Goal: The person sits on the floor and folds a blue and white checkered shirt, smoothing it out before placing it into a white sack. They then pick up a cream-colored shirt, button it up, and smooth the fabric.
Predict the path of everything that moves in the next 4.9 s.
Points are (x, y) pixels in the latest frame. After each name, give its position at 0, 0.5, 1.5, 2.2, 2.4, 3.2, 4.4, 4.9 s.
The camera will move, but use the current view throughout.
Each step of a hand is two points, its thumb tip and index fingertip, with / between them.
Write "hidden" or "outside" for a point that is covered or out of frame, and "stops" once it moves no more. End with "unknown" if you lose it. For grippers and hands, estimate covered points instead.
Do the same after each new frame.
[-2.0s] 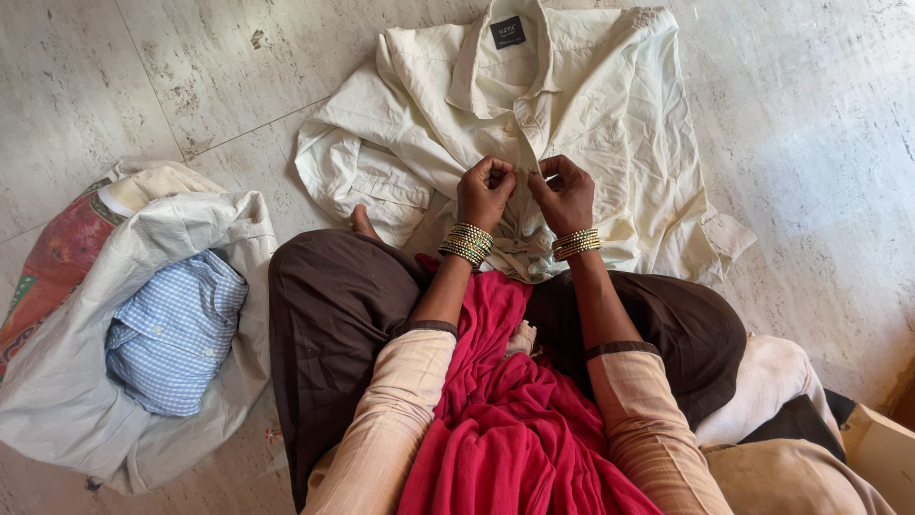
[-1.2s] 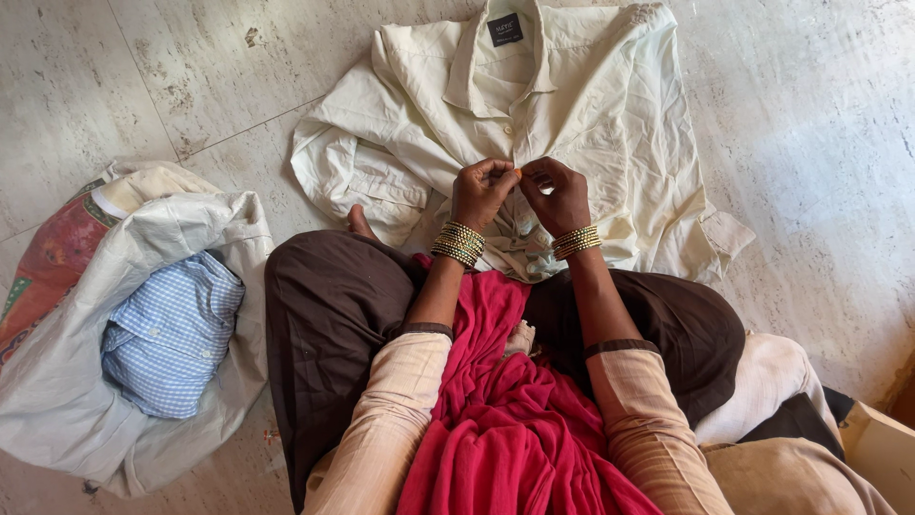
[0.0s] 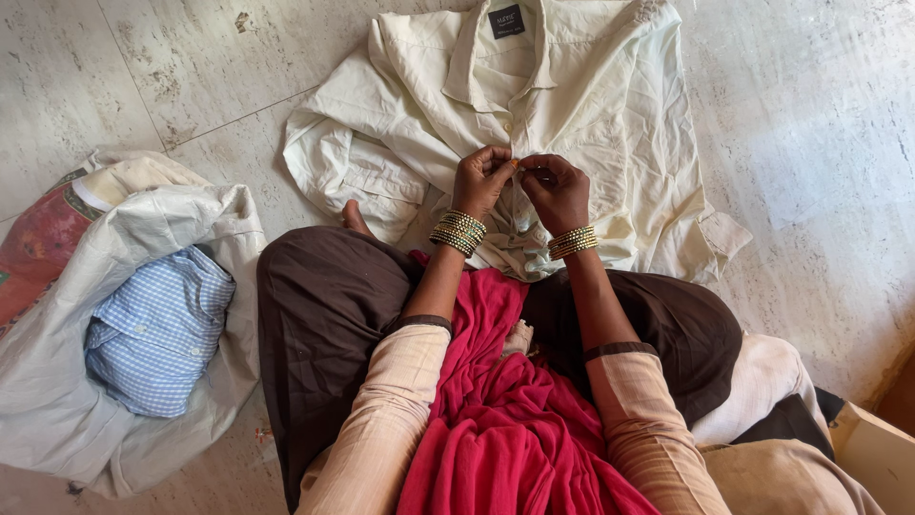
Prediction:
cream-colored shirt: (516, 129) (520, 128) (530, 153) (535, 147) (533, 147) (532, 145) (522, 158) (509, 148)
left hand: (515, 161)/(513, 156) (513, 166)/(510, 160) (528, 224)/(524, 214) (519, 171)/(518, 167) (526, 167)/(518, 165) (522, 166)/(521, 163) (440, 123)/(389, 48) (410, 17)/outside
right hand: (523, 175)/(525, 165) (529, 175)/(529, 167) (531, 184)/(534, 166) (541, 169)/(548, 167) (533, 170)/(540, 166) (531, 171)/(533, 167) (584, 108)/(629, 63) (611, 56)/(612, 49)

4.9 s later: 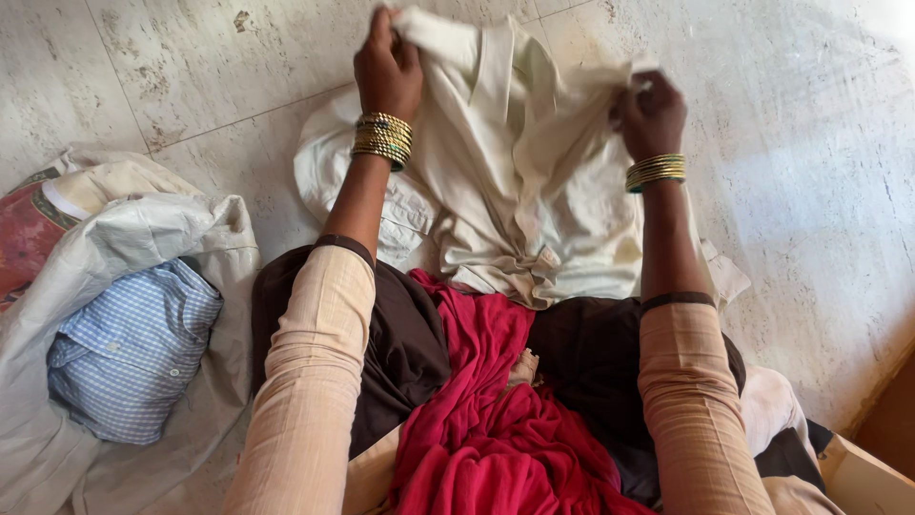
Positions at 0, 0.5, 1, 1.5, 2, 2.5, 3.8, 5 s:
cream-colored shirt: (518, 172) (513, 118) (508, 108) (515, 123) (515, 132) (512, 130) (541, 152) (533, 152)
left hand: (422, 36)/(401, 12) (535, 183)/(515, 131) (543, 196)/(517, 142) (542, 205)/(521, 147) (547, 225)/(525, 179) (553, 238)/(531, 175) (564, 248)/(552, 178) (569, 237)/(546, 168)
right hand: (625, 84)/(625, 77) (541, 204)/(561, 151) (657, 163)/(682, 142) (574, 151)/(593, 100) (540, 187)/(553, 163) (520, 160)/(538, 104) (540, 148)/(571, 100) (573, 117)/(604, 75)

